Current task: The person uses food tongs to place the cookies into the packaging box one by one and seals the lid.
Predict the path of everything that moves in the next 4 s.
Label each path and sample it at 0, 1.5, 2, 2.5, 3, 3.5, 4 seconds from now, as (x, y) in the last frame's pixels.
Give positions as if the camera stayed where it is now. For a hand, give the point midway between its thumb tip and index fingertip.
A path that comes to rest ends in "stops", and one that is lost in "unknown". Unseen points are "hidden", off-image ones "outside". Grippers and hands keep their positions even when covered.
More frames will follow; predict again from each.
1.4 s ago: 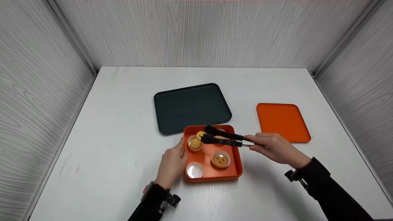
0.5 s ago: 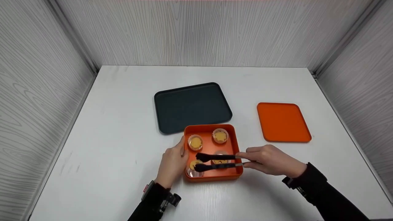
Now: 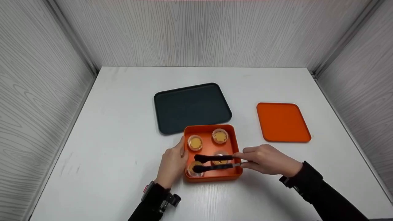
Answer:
black-tipped metal tongs: (228, 162) (231, 158) (240, 151) (259, 137) (262, 129) (261, 133) (258, 138)
right hand: (233, 160) (235, 157) (249, 151) (267, 141) (267, 134) (263, 139) (260, 145)

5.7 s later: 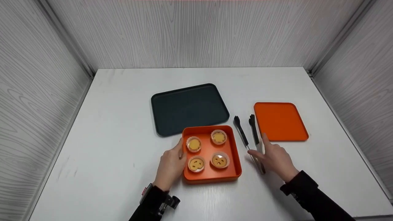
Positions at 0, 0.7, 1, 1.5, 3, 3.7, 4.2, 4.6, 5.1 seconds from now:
orange square lid: (281, 121) (281, 121) (281, 121) (281, 121) (292, 113) (281, 115) (271, 117) (258, 121) (239, 126)
left hand: (182, 142) (183, 142) (182, 142) (182, 142) (183, 142) (183, 141) (183, 133) (196, 128) (211, 127)
right hand: (253, 139) (273, 128) (275, 130) (278, 138) (296, 114) (292, 107) (284, 106) (270, 108) (250, 111)

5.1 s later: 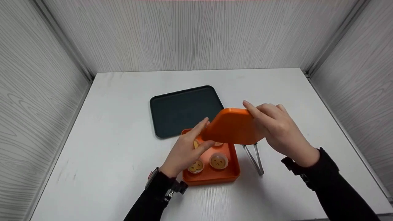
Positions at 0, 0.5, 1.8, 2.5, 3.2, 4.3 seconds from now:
orange square lid: (236, 126) (231, 132) (219, 132) (211, 138) (209, 148) (209, 150)
left hand: (209, 128) (212, 134) (196, 133) (184, 126) (183, 135) (182, 138)
right hand: (247, 111) (237, 114) (246, 115) (233, 128) (228, 134) (227, 137)

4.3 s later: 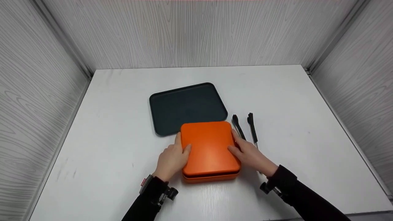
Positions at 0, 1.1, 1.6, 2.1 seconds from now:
left hand: (182, 136) (185, 136) (196, 135) (200, 139)
right hand: (227, 134) (230, 136) (224, 133) (218, 138)

